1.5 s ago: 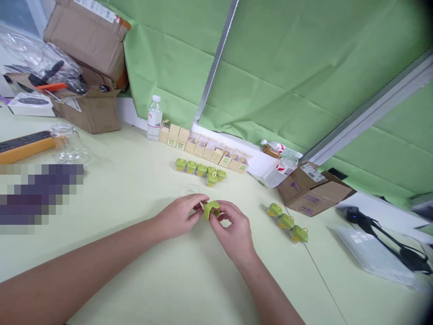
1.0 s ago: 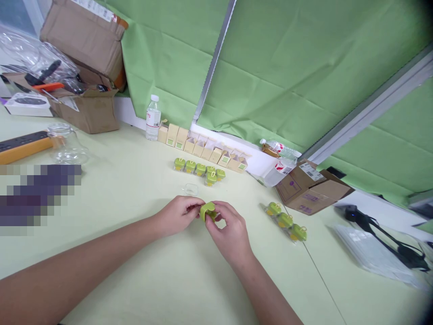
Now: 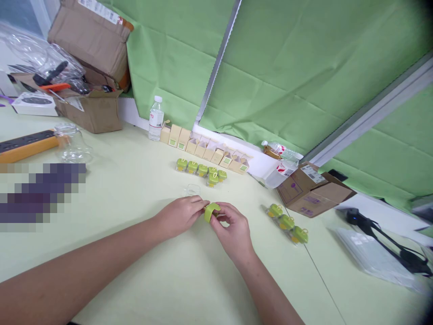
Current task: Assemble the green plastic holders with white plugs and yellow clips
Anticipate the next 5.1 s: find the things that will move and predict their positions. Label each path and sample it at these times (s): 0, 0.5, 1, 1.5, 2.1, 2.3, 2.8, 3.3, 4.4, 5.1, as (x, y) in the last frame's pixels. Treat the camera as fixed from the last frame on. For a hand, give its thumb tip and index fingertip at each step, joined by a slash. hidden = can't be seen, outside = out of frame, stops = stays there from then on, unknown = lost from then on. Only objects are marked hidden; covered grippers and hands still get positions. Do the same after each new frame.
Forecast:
green plastic holder cap: (212, 211) (211, 212) (210, 213) (208, 217) (198, 203) (197, 205) (196, 208) stops
left hand: (201, 211)/(211, 209) (196, 214)/(202, 220) (200, 217)/(207, 221) (203, 225)/(219, 212) (199, 211)/(204, 197) (196, 213)/(204, 200) (195, 214)/(203, 203) (196, 215)/(204, 204) (199, 196)/(201, 191) (191, 179)/(172, 188)
right hand: (212, 216)/(208, 212) (214, 216)/(207, 214) (213, 216)/(209, 216) (214, 222)/(216, 224) (215, 215)/(216, 215) (215, 215)/(214, 214) (216, 218)/(213, 217) (214, 217)/(211, 216) (218, 215)/(215, 212) (229, 202)/(243, 214)

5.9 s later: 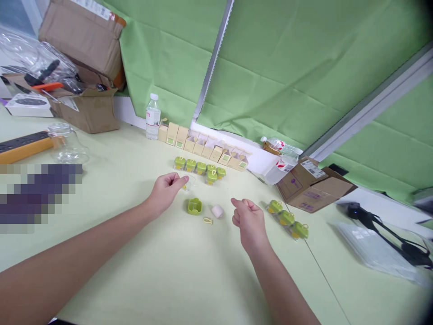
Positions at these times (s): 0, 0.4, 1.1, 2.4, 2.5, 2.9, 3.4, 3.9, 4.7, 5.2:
green plastic holder cap: (194, 207) (194, 207) (194, 207) (194, 206) (195, 207) (199, 209) (201, 216) (201, 220) (205, 212) (205, 216)
yellow loop clip: (208, 220) (208, 220) (208, 220) (209, 211) (210, 209) (213, 212) hidden hidden (206, 211) hidden
left hand: (189, 177)/(172, 187) (195, 188)/(173, 191) (181, 192)/(189, 195) (198, 214)/(203, 197) (198, 218)/(204, 198) (197, 217)/(208, 202) (198, 221)/(213, 214) (197, 221)/(213, 218) (199, 217)/(215, 209) (199, 221)/(218, 212)
right hand: (232, 200)/(245, 212) (216, 212)/(217, 208) (244, 212)/(239, 214) (217, 214)/(211, 214) (217, 212)/(211, 211) (213, 214)/(208, 211) (212, 218)/(205, 221) (209, 219)/(203, 227) (205, 212)/(205, 207) (205, 212)/(205, 210)

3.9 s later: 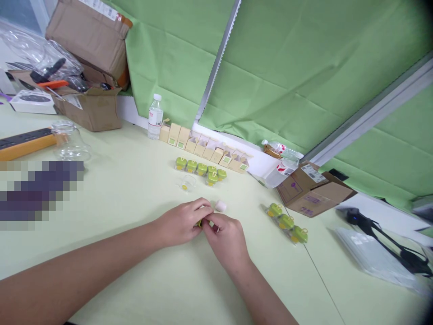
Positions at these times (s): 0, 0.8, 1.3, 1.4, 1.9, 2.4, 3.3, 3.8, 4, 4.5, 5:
green plastic holder cap: (201, 221) (206, 214) (206, 218) stops
left hand: (197, 222)/(214, 219) (199, 219)/(215, 211) (200, 222)/(218, 214) (200, 222)/(219, 215) (204, 226)/(223, 216) (206, 227)/(223, 214) (207, 228)/(220, 214) (204, 227)/(220, 216) (202, 227)/(220, 215) stops
right hand: (210, 221)/(203, 229) (206, 214)/(206, 208) (206, 213)/(206, 212) (206, 214)/(205, 213) stops

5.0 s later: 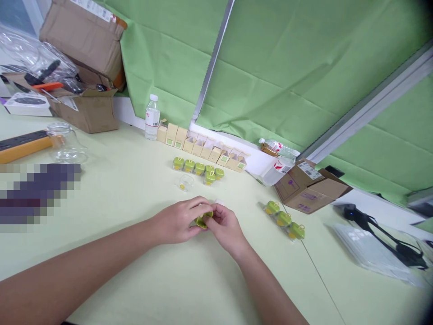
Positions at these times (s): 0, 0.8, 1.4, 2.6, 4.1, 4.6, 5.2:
green plastic holder cap: (203, 219) (198, 206) (196, 201) (199, 206) (195, 211) (200, 207) (201, 197)
yellow loop clip: hidden hidden hidden hidden hidden (192, 204) (193, 195)
white plug: hidden (219, 205) (220, 202) (211, 206) (203, 210) (207, 207) (211, 204)
left hand: (198, 225)/(216, 214) (197, 213)/(206, 201) (195, 209)/(201, 198) (193, 211)/(208, 202) (198, 216)/(207, 207) (202, 216)/(211, 200) (204, 204)/(206, 190)
right hand: (202, 217)/(204, 214) (236, 204)/(233, 193) (219, 207)/(219, 198) (209, 211)/(207, 201) (203, 216)/(209, 207) (206, 211)/(214, 206) (210, 208)/(216, 201)

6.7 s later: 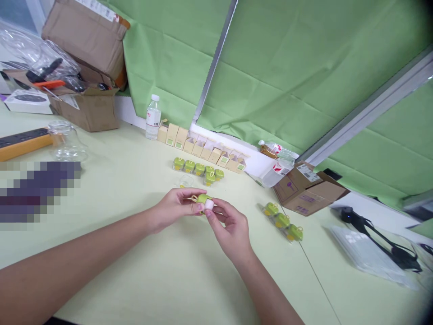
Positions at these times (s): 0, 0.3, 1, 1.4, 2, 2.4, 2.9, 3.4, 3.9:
green plastic holder cap: (204, 200) (204, 200) (205, 200) (206, 200) (201, 199) (201, 201) (199, 218) (211, 211) (213, 208)
yellow loop clip: (194, 199) (195, 199) (195, 200) (195, 200) (199, 205) (201, 208) (204, 212) (218, 204) (221, 201)
clear plastic cup: (183, 183) (183, 183) (183, 183) (183, 183) (183, 183) (183, 183) (183, 183) (184, 184) (196, 208)
left hand: (206, 206)/(208, 192) (207, 204)/(209, 193) (207, 206)/(210, 193) (207, 206)/(210, 192) (203, 202)/(209, 191) (202, 203)/(209, 192) (203, 230)/(210, 204) (182, 186)/(185, 169) (196, 215)/(203, 194)
right hand: (209, 213)/(210, 201) (209, 213)/(212, 202) (208, 215)/(210, 203) (208, 214)/(214, 203) (215, 209)/(218, 199) (216, 213)/(219, 197) (205, 215)/(202, 214) (218, 203)/(217, 207) (222, 202)/(219, 203)

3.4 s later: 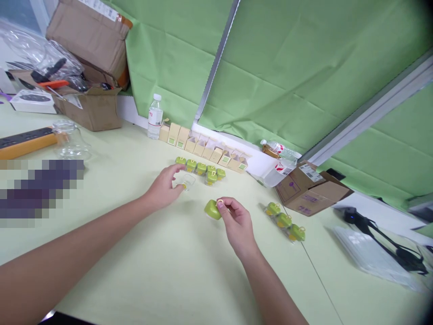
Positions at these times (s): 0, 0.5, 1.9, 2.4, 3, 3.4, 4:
green plastic holder cap: (212, 209) (215, 207) (230, 200) (252, 202) (262, 198) stops
yellow loop clip: (219, 203) (222, 200) (235, 195) (247, 195) (259, 195) (267, 195) (267, 195)
clear plastic cup: (185, 183) (197, 207) (228, 206) (250, 207) (260, 204) stops
green plastic holder cap with plug and clip: (211, 172) (211, 172) (211, 172) (211, 172) (211, 172) (210, 173) (205, 202)
clear plastic cup: (210, 181) (210, 181) (210, 181) (210, 181) (210, 181) (208, 182) (201, 211)
left hand: (184, 186)/(186, 168) (197, 215)/(204, 193) (199, 220)/(208, 196) (198, 219)/(206, 197) (196, 219)/(206, 200) (194, 206)/(200, 201) (200, 216)/(203, 199)
right hand: (219, 202)/(218, 206) (224, 201)/(221, 202) (236, 197)/(232, 198) (258, 197)/(256, 198) (264, 188)/(266, 185) (213, 176)/(213, 172) (215, 199)/(214, 200)

